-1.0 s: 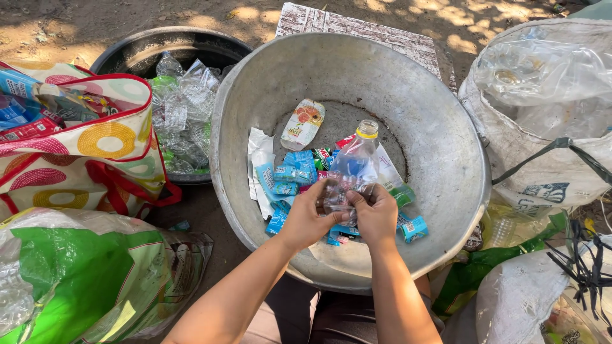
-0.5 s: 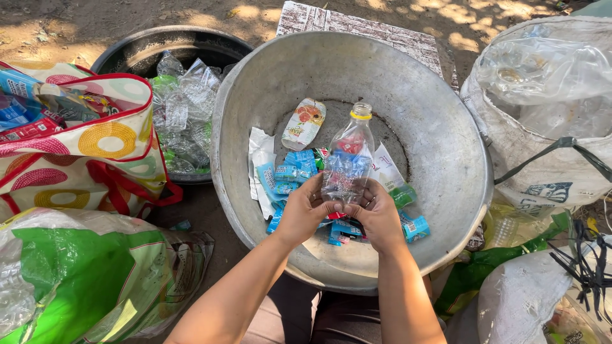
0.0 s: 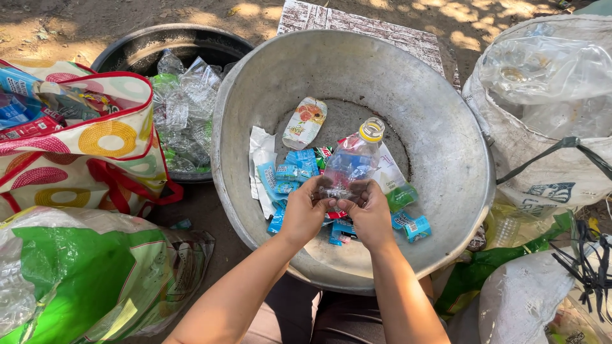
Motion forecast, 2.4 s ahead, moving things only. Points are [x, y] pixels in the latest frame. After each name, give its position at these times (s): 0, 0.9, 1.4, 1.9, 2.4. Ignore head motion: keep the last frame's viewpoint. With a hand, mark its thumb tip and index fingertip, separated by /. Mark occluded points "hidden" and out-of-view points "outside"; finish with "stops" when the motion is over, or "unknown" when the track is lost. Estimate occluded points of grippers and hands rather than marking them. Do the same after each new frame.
clear plastic bottle with yellow neck ring: [353, 162] [346, 157] [344, 157] [341, 159] [338, 158]
left hand: [335, 199]/[332, 181] [339, 197]/[325, 172] [337, 197]/[326, 187] [335, 199]/[318, 182] [332, 200]/[315, 179]

